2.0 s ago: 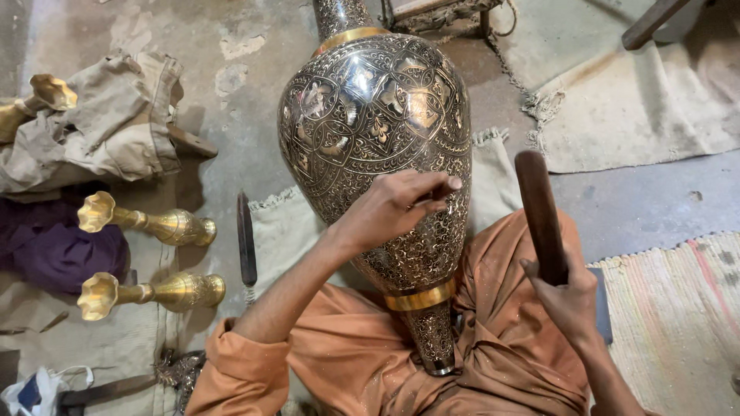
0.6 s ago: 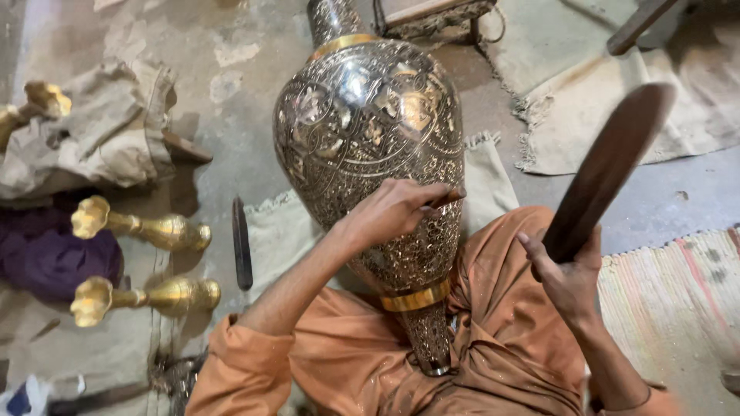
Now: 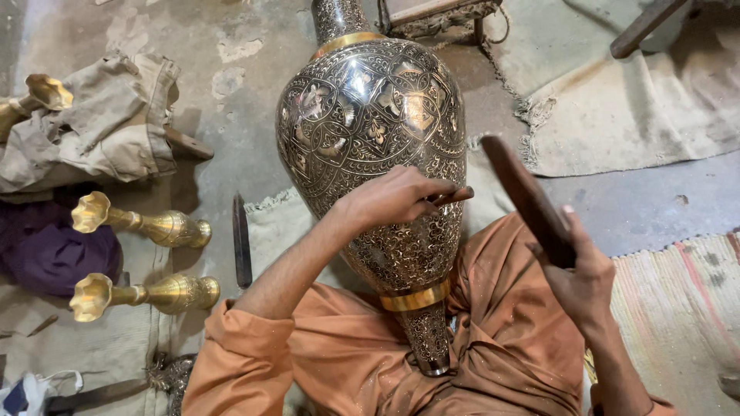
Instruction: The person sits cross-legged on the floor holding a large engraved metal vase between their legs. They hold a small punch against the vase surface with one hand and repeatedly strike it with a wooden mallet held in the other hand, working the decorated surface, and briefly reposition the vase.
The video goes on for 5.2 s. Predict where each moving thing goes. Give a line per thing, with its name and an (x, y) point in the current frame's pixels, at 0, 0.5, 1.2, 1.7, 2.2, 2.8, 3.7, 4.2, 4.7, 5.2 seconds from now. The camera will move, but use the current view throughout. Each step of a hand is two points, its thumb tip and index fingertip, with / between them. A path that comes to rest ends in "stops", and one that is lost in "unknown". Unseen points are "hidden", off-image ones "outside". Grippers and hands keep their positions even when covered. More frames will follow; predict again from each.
flat dark wooden mallet: (530, 202) (619, 201) (549, 214) (542, 216) (540, 213) (531, 220) hidden hidden hidden hidden
small engraving punch: (452, 198) (454, 201) (316, 195) (353, 306) (386, 316) (386, 304) (279, 275) (296, 206) hidden hidden
left hand: (435, 205)/(470, 187) (429, 202)/(472, 194) (337, 202)/(325, 192) (359, 302)/(356, 295) (396, 300)/(396, 290) (405, 281)/(398, 265) (292, 257)/(298, 258) (287, 175)/(295, 176) (332, 172)/(343, 174) (291, 170)/(316, 157)
right hand: (528, 244)/(572, 205) (528, 238)/(574, 209) (526, 258)/(562, 226) (520, 254)/(542, 240) (518, 253)/(541, 232) (511, 265)/(539, 229) (553, 294)/(567, 296) (582, 200)/(594, 193) (487, 96)/(457, 112) (468, 120)/(435, 119)

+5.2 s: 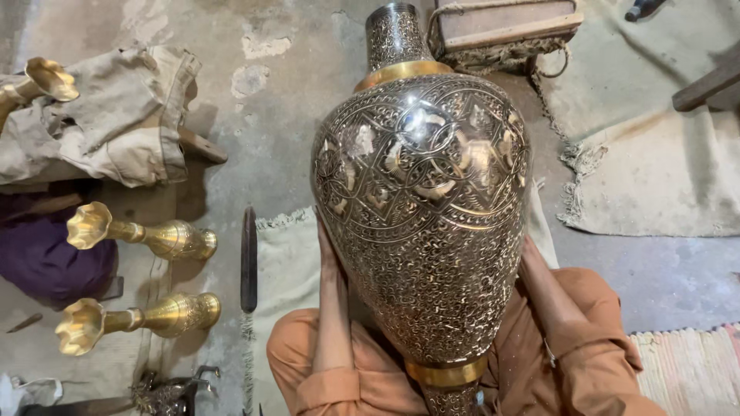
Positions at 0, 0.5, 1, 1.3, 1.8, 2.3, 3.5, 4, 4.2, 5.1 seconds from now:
flat dark wooden mallet: hidden hidden hidden hidden hidden (716, 336) (539, 219) (648, 218) (700, 238) (646, 210)
small engraving punch: hidden hidden (305, 238) (316, 248) (470, 220) (486, 226) (485, 219) (490, 222) stops
left hand: (313, 191)/(339, 176) (314, 186)/(341, 167) (310, 218)/(303, 211) (329, 248)/(319, 233) (475, 242)/(483, 202) (476, 250)/(506, 215) (469, 241)/(492, 216) (477, 241)/(499, 216) (481, 242)/(513, 213) (477, 242)/(516, 216)
right hand: (513, 162)/(473, 152) (530, 156)/(495, 153) (567, 264)/(580, 238) (595, 335)/(613, 304) (601, 378)/(631, 363) (636, 353)/(667, 346) (557, 251)/(599, 220) (578, 249)/(635, 221) (573, 248)/(624, 221) (566, 253)/(624, 222)

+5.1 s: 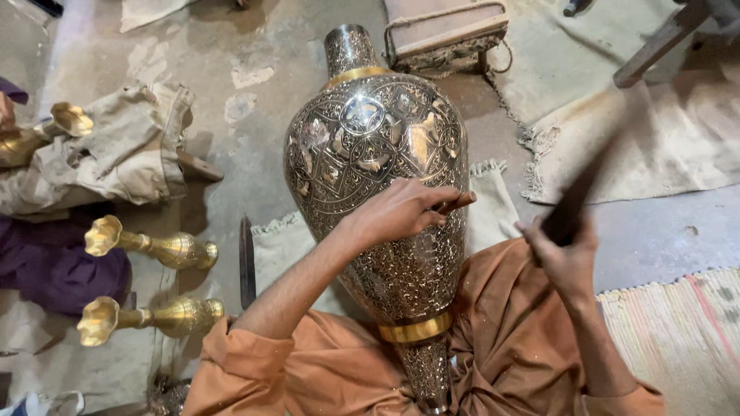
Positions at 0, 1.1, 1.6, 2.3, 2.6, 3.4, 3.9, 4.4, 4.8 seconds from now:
flat dark wooden mallet: (590, 176) (543, 210) (517, 210) (509, 176) (505, 180) (498, 193) (522, 184) (574, 163) (548, 174)
small engraving punch: (456, 202) (445, 173) (443, 195) (442, 192) (445, 192) stops
left hand: (443, 221)/(474, 193) (443, 202)/(458, 159) (436, 211)/(453, 182) (434, 210)/(452, 181) (436, 210)/(452, 184) (436, 211)/(459, 189) (434, 212)/(460, 188) (434, 211)/(457, 181) (435, 210)/(462, 183)
right hand: (528, 224)/(573, 189) (528, 262)/(551, 226) (536, 253)/(557, 212) (522, 213)/(557, 175) (522, 217)/(545, 179) (516, 228)/(549, 182) (518, 230)/(548, 185) (524, 225)/(549, 190) (526, 233)/(551, 198)

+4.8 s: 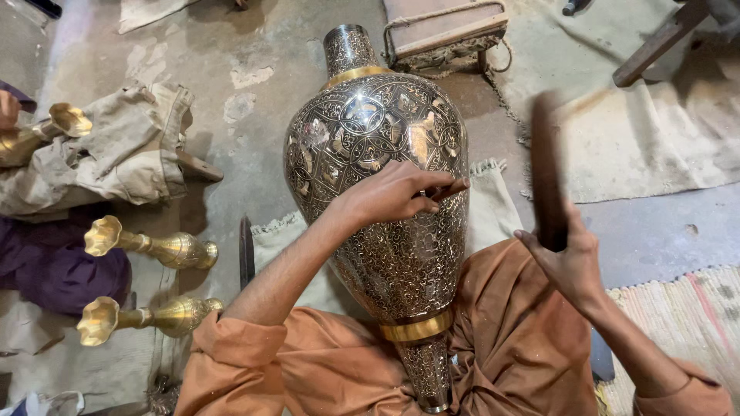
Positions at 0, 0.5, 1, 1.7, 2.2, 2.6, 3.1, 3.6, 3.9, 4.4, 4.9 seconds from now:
flat dark wooden mallet: (548, 173) (527, 170) (481, 170) (438, 166) (407, 74) (401, 138) (426, 167) (423, 140) (444, 164) (475, 186) (477, 188)
small engraving punch: (450, 190) (376, 180) (394, 211) (395, 209) (393, 212) (394, 209) (396, 210) (396, 207) (376, 206) (379, 224) (396, 230)
left hand: (434, 209)/(462, 182) (395, 187)/(387, 174) (410, 198)/(406, 194) (407, 196)/(402, 193) (407, 197)/(399, 190) (407, 197)/(401, 189) (410, 195)/(407, 191) (406, 197)/(400, 187) (390, 202)/(385, 193) (401, 237)/(386, 218) (407, 233)/(405, 211)
right hand: (526, 232)/(550, 197) (534, 236)/(549, 188) (566, 197)/(527, 156) (520, 144)/(465, 129) (504, 146)/(476, 98) (495, 143)/(463, 103) (502, 142)/(465, 105) (521, 141)/(490, 105) (548, 166)/(516, 128) (576, 180)/(549, 149) (575, 183)/(552, 154)

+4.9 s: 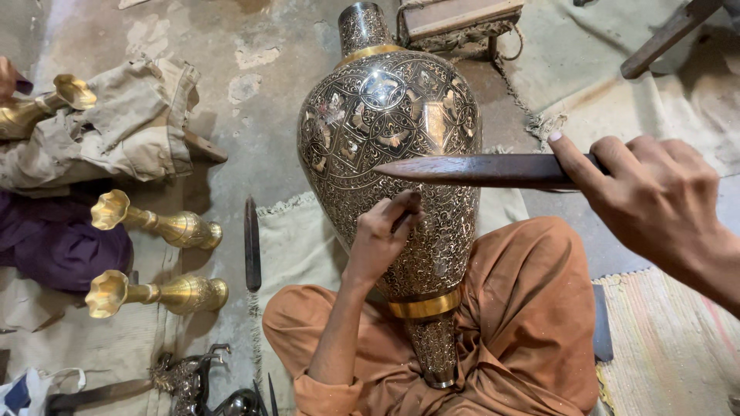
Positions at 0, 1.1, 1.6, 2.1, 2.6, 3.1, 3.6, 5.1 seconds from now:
flat dark wooden mallet: (488, 171) (488, 174) (521, 82) (469, 164) (599, 69) (469, 153) (463, 168) (450, 156)
small engraving punch: (405, 213) (407, 202) (412, 196) (411, 198) (412, 195) (412, 198) (413, 198) (403, 200)
left hand: (415, 216)/(415, 193) (422, 207)/(422, 190) (421, 205)/(420, 174) (425, 204)/(425, 185) (421, 205)/(421, 181) (418, 200)/(424, 182) (420, 207)/(424, 190) (421, 199)/(409, 176)
right hand: (586, 167)/(566, 137) (567, 192)/(553, 156) (564, 157)/(582, 111) (552, 179)/(534, 133) (542, 157)/(565, 113) (546, 176)/(536, 124) (544, 175)/(523, 144) (523, 165)/(511, 117)

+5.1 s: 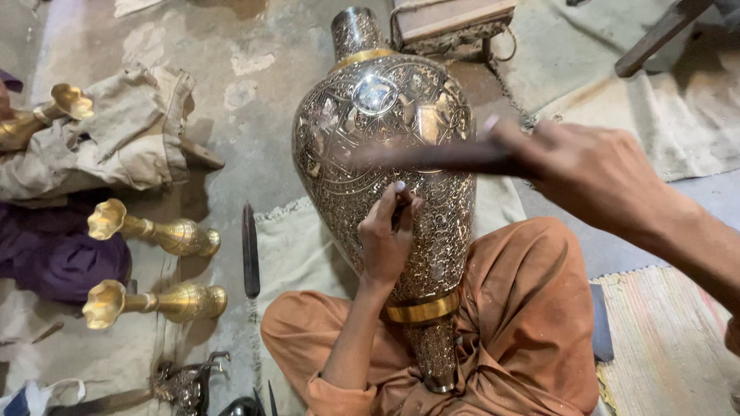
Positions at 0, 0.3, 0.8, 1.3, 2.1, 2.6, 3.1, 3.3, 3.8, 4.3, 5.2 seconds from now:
flat dark wooden mallet: (445, 158) (438, 163) (459, 105) (512, 84) (619, 59) (464, 166) (540, 82) (460, 161) (479, 150) (523, 149) (482, 132)
small engraving punch: (400, 203) (402, 202) (406, 197) (409, 194) (413, 194) (411, 198) (414, 193) (416, 193) (419, 193) (415, 180) (410, 186)
left hand: (418, 201)/(405, 179) (414, 199)/(412, 185) (415, 204)/(415, 183) (417, 205)/(413, 179) (418, 206)/(419, 177) (421, 203)/(418, 182) (413, 207)/(419, 177) (417, 203)/(420, 178) (419, 205)/(421, 176) (424, 197)/(420, 170) (417, 195)/(418, 177)
right hand: (518, 166)/(505, 119) (517, 168)/(487, 129) (527, 173)/(515, 115) (541, 143)/(567, 87) (547, 138)/(584, 91) (552, 159)/(537, 131) (539, 156)/(565, 111) (527, 179)/(519, 137) (536, 188)/(525, 144) (550, 206)/(569, 162) (533, 155)/(533, 109)

